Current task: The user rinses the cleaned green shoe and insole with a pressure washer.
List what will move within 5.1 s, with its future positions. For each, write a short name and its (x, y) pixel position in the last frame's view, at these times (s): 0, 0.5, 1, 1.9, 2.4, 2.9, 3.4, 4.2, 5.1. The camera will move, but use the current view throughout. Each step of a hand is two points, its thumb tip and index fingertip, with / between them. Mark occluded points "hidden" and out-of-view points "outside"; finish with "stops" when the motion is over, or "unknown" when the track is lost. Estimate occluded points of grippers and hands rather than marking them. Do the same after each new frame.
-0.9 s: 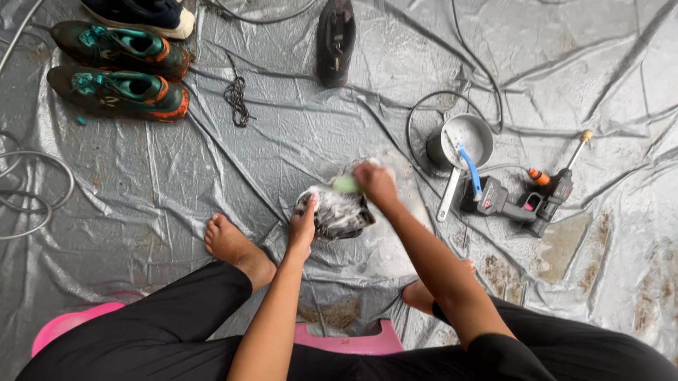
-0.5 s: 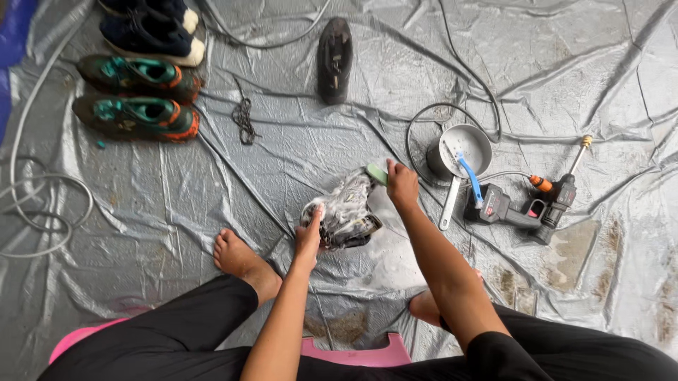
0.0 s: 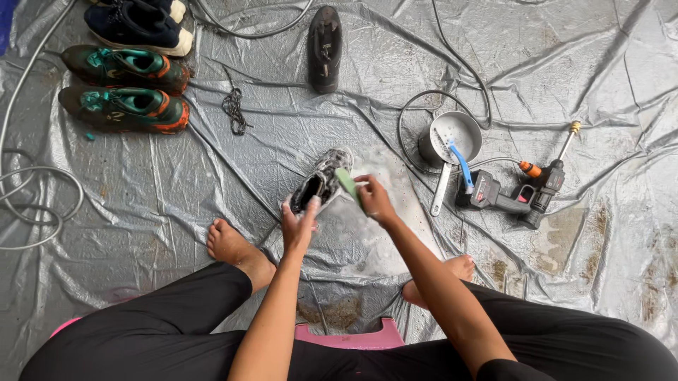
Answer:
soapy dark shoe: (321, 184) (318, 182) (319, 178) (331, 183) (342, 181) (343, 181) (342, 181) (320, 201) (304, 183)
green scrub brush: (349, 185) (325, 187) (320, 186) (369, 145) (440, 129) (465, 135) (432, 155) stops
black cordless pressure washer gun: (540, 190) (540, 190) (540, 190) (540, 190) (540, 190) (540, 190) (540, 190) (534, 143) (407, 192)
left hand: (319, 197)/(291, 195) (310, 204)/(291, 204) (316, 209)/(299, 204) (328, 210)/(301, 201) (337, 204)/(323, 200) (334, 207)/(323, 198) (331, 207)/(323, 199) (317, 210)/(297, 209) (306, 183)/(297, 191)
right hand: (357, 189)/(353, 182) (331, 202)/(330, 186) (329, 203)/(325, 187) (365, 157)/(366, 145) (443, 133)/(447, 125) (471, 145)/(467, 139) (503, 205)/(496, 214) (522, 143)/(524, 143) (411, 217)/(441, 227)

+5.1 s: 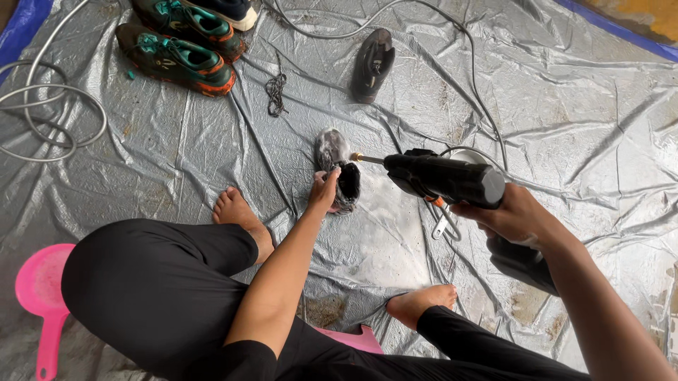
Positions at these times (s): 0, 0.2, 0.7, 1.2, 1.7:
black cordless pressure washer gun: (456, 188) (450, 183) (453, 188) (445, 206) (436, 204)
left hand: (343, 168)/(325, 176) (324, 161)/(328, 181) (333, 139)/(318, 126) (333, 143)/(321, 131) (336, 132)/(322, 135)
right hand: (455, 210)/(478, 225) (449, 207)/(473, 223) (458, 216)/(469, 222) (451, 236)/(464, 244) (440, 234)/(460, 238)

